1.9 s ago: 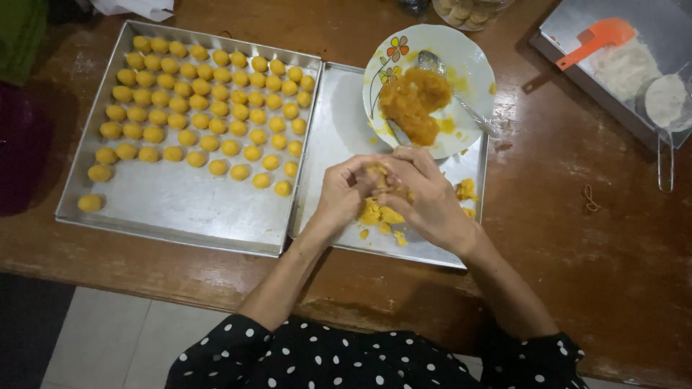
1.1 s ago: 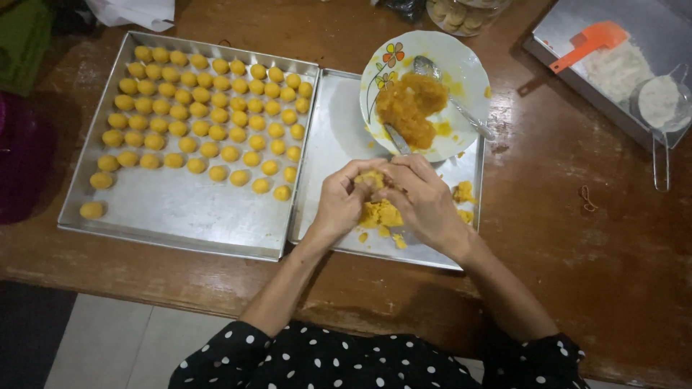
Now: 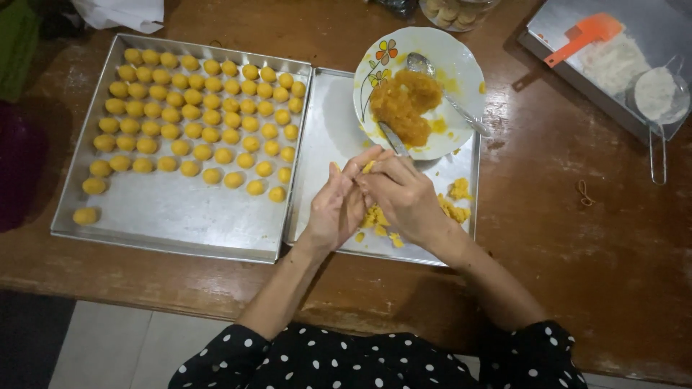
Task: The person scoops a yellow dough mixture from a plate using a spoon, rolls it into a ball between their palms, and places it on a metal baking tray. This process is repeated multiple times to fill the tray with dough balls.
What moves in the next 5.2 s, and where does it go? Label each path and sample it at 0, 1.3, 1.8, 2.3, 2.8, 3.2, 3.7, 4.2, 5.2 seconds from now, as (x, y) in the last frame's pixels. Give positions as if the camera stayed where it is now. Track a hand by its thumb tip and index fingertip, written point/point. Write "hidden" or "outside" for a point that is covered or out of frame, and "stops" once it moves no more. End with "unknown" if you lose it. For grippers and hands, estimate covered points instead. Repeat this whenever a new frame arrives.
black-handled knife: (397, 144) (397, 144) (397, 144) (397, 144) (397, 144) (399, 145) (408, 148) stops
left hand: (329, 163)/(380, 147) (371, 173)/(377, 148) (374, 174)/(379, 149) (359, 171)/(366, 155) (382, 181)/(388, 159) (373, 182)/(370, 153) (365, 173)/(361, 146) (359, 170)/(360, 153) (362, 172)/(362, 156)
right hand: (362, 186)/(363, 182) (380, 169)/(379, 161) (379, 168)/(374, 160) (373, 179)/(377, 147) (378, 176)/(375, 172) (402, 176)/(406, 157) (424, 175)/(422, 168) (437, 166)/(430, 159) (437, 162)/(430, 160)

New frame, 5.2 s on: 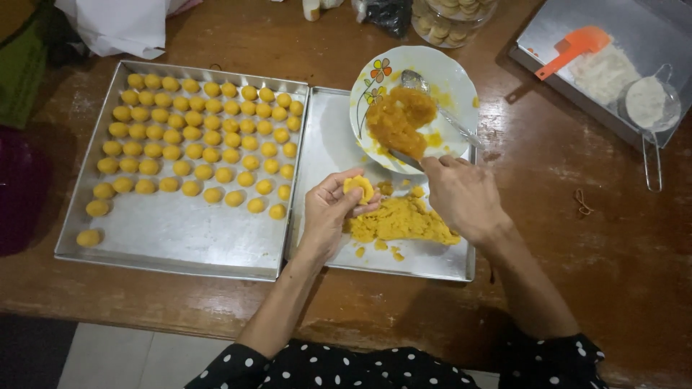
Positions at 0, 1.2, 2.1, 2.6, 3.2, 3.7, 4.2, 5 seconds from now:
small yellow dough piece: (358, 189) (353, 174) (360, 178) (369, 196) (379, 197) (377, 198) (376, 196) (375, 202)
black-handled knife: (411, 162) (396, 179) (411, 143) (425, 156) stops
left hand: (361, 189)/(361, 173) (335, 174)/(349, 163) (354, 183)/(359, 163) (373, 197)/(374, 178) (372, 195)/(374, 183) (382, 201)/(377, 179) (378, 201)/(380, 178) (379, 206)/(386, 188)
right hand: (435, 177)/(428, 175) (422, 183)/(410, 179) (423, 156)/(422, 151) (375, 209)/(373, 186) (378, 203)/(380, 188) (384, 207)/(383, 190) (384, 200)/(383, 188) (378, 209)/(378, 198)

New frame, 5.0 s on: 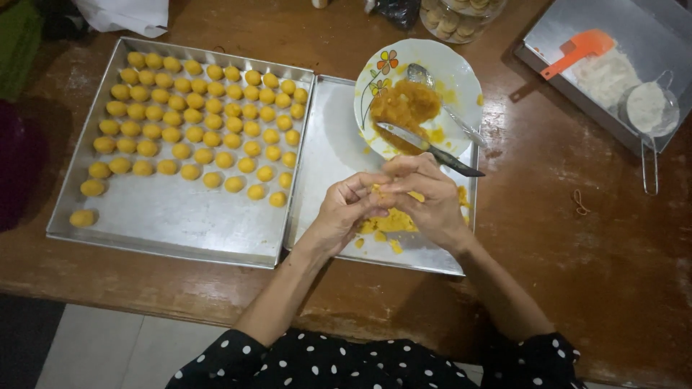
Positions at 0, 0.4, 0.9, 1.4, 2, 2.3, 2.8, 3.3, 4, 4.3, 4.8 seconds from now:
small yellow dough piece: (377, 191) (378, 193) (378, 184) (376, 190) (383, 191) (380, 195) (381, 191) (381, 192) (384, 197) (380, 191) (365, 182)
left hand: (382, 196)/(388, 179) (382, 197)/(390, 181) (371, 185)/(382, 165) (375, 186)/(382, 172) (381, 192)/(392, 173) (374, 184)/(387, 179) (373, 187)/(380, 175) (384, 192)/(389, 171) (384, 199)/(389, 177) (375, 186)/(388, 173) (309, 147)/(369, 128)
right hand: (381, 199)/(381, 188) (384, 195)/(385, 184) (392, 190)/(390, 167) (381, 198)/(379, 182) (384, 197)/(384, 178) (385, 195)/(384, 182) (389, 202)/(387, 173) (376, 217)/(376, 177) (377, 208)/(377, 186) (373, 205)/(372, 170) (355, 245)/(346, 187)

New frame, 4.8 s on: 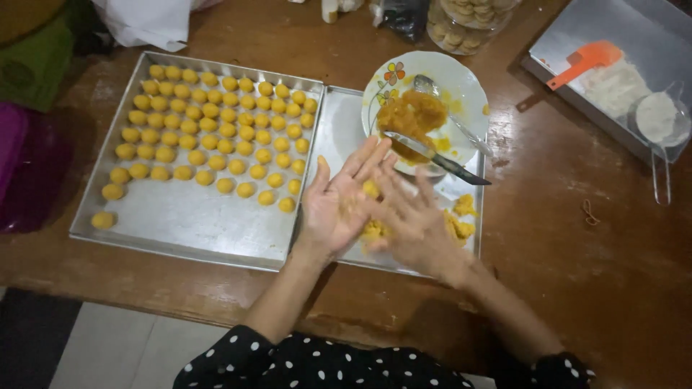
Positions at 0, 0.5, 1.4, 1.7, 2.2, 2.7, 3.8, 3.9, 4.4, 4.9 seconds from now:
small yellow dough piece: (371, 189) hidden hidden hidden (393, 201) (392, 202) hidden hidden hidden (355, 213)
left hand: (317, 155)/(375, 137) (350, 161)/(409, 150) (341, 162)/(394, 148) (338, 162)/(391, 150) (391, 195)/(401, 183) (392, 197)/(403, 185) (331, 152)/(380, 134) (335, 158)/(394, 143) (330, 159)/(385, 143) (322, 155)/(369, 139)
right hand: (360, 250)/(353, 194) (352, 283)/(341, 223) (357, 268)/(345, 214) (384, 241)/(351, 203) (378, 215)/(384, 182) (388, 210)/(390, 194) (353, 292)/(331, 227) (351, 252)/(342, 202) (355, 281)/(337, 221) (399, 250)/(355, 219)

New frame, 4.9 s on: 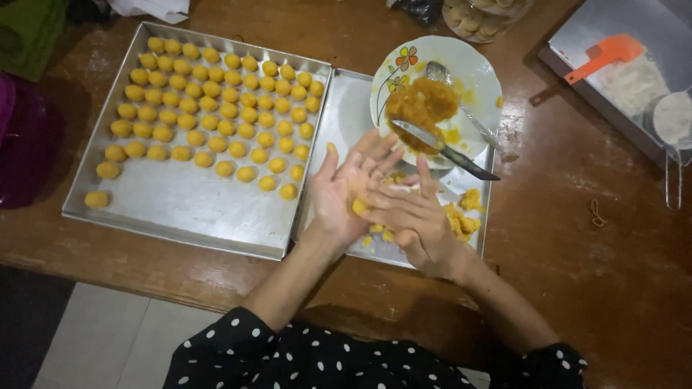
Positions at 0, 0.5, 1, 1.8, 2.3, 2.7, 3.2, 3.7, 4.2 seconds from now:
small yellow dough piece: (360, 206) (393, 195) (390, 193) (363, 197) (346, 200) (351, 204) (358, 209) (391, 195) (395, 198)
left hand: (327, 144)/(377, 129) (388, 187)/(401, 176) (393, 184)/(401, 185) (343, 146)/(389, 127) (314, 143)/(371, 124) (329, 147)/(383, 131) (325, 145)/(372, 130) (387, 182)/(403, 180) (386, 184)/(412, 191)
right hand: (405, 248)/(359, 213) (378, 210)/(387, 172) (392, 205)/(395, 189) (353, 276)/(333, 223) (354, 246)/(348, 188) (357, 281)/(333, 225) (404, 252)/(359, 216) (377, 211)/(388, 171) (378, 217)/(387, 180)

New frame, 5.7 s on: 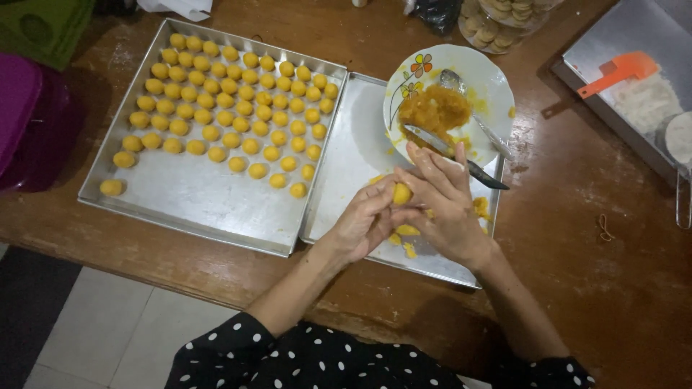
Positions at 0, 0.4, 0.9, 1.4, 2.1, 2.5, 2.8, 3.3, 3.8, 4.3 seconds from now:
small yellow dough piece: (401, 193) (407, 197) hidden hidden (367, 211) (388, 198) (386, 201) (356, 214) (365, 214) (395, 198)
left hand: (397, 180)/(414, 182) (400, 188)/(417, 200) (343, 146)/(399, 133) (348, 147)/(402, 137) (340, 145)/(390, 132) (379, 174)/(407, 169) (372, 175)/(407, 172) (331, 149)/(390, 133) (331, 150)/(384, 138) (386, 186)/(405, 184)
right hand: (388, 217)/(395, 170) (395, 213)/(402, 177) (370, 246)/(369, 187) (358, 272)/(348, 213) (409, 261)/(368, 223) (390, 209)/(392, 183) (382, 216)/(385, 183) (358, 290)/(349, 233) (391, 264)/(367, 224) (385, 212)/(392, 181)

